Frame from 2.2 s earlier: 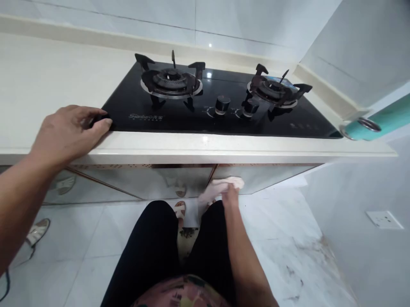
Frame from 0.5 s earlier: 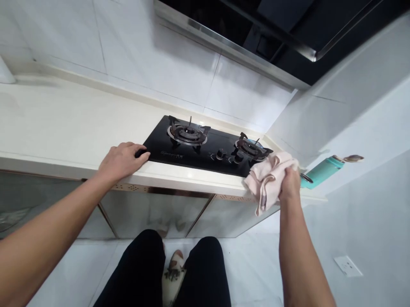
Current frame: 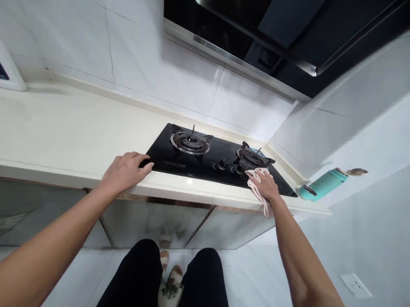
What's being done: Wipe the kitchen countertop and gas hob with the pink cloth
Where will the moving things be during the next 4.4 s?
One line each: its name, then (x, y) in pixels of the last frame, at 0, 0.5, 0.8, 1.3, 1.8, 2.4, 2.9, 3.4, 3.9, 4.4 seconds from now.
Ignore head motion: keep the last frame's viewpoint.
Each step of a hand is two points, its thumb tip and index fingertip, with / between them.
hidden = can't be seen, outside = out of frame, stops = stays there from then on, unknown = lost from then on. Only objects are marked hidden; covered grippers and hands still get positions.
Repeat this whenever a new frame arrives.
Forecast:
pink cloth: (259, 184) (233, 183) (236, 184) (278, 189) (270, 183) (210, 184) (205, 162) (202, 176) (146, 162) (203, 185)
left hand: (151, 164)/(148, 160) (149, 165)/(149, 160) (148, 165)/(148, 161) (149, 165)/(147, 161) (150, 165)/(146, 160) (151, 166)/(149, 162) (149, 166)/(148, 161) (149, 165)/(149, 161) (127, 152)/(135, 150) (145, 161)/(145, 161)
right hand: (251, 178)/(255, 174) (225, 186)/(225, 180) (236, 189)/(232, 181) (273, 182)/(277, 175) (265, 182)/(265, 177) (208, 190)/(205, 180) (207, 156)/(208, 150) (191, 168)/(195, 164) (120, 174)/(118, 159) (199, 190)/(199, 185)

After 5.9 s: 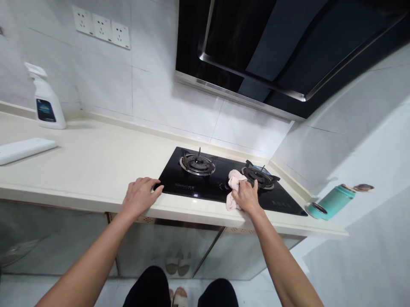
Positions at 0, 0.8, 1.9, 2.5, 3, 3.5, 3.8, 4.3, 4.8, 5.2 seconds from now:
pink cloth: (234, 188) (277, 195) (211, 196) (219, 173) (209, 186) (157, 202) (188, 204) (281, 218) (275, 218) (189, 203)
left hand: (162, 187)/(161, 185) (162, 186)/(160, 184) (162, 187)/(161, 184) (162, 187)/(162, 185) (162, 187)/(162, 184) (147, 174)/(151, 173) (156, 178)/(155, 180) (159, 181)/(153, 181) (162, 181)/(158, 181) (157, 179)/(160, 181)
right hand: (236, 191)/(237, 186) (281, 199)/(283, 193) (211, 204)/(212, 200) (226, 163)/(228, 160) (211, 183)/(214, 182) (149, 206)/(154, 200) (187, 206)/(187, 195) (290, 212)/(287, 210) (276, 212)/(278, 210) (184, 206)/(190, 199)

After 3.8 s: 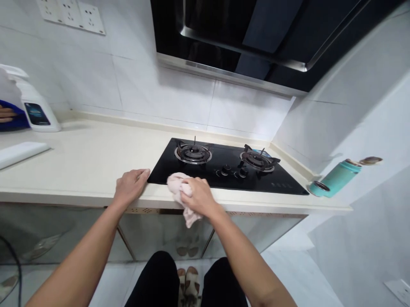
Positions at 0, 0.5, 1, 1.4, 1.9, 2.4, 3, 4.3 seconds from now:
pink cloth: (183, 193) (279, 199) (273, 199) (184, 192) (151, 202) (153, 194) (111, 196) (131, 205)
left hand: (148, 171)/(149, 173) (153, 174)/(149, 174) (155, 173)/(153, 173) (149, 172)/(154, 174) (147, 186)/(151, 177) (180, 204)/(173, 184) (126, 184)/(121, 179) (144, 190)/(144, 179)
right hand: (182, 195)/(181, 184) (288, 193)/(285, 191) (274, 193)/(277, 191) (179, 196)/(185, 188) (147, 202)/(151, 178) (204, 185)/(203, 179) (204, 191)/(204, 181) (203, 191)/(202, 182)

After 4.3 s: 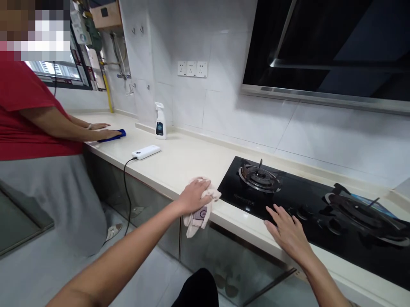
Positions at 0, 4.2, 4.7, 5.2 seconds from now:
pink cloth: (201, 207) (167, 196) (199, 217) (226, 230)
left hand: (213, 198)/(213, 187) (158, 184)/(155, 191) (190, 199)/(194, 202) (215, 210)/(221, 215)

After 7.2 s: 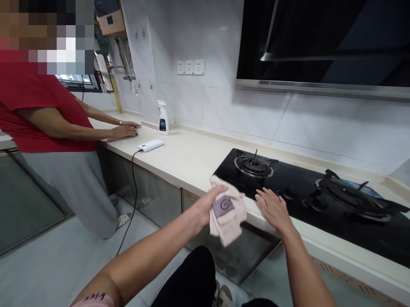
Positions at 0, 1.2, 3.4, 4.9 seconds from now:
pink cloth: (226, 211) (214, 186) outside outside
left hand: (228, 189)/(231, 194) (202, 165)/(200, 169) (203, 171)/(200, 165) (206, 169)/(201, 168)
right hand: (258, 197)/(256, 192) (208, 199)/(205, 183) outside outside

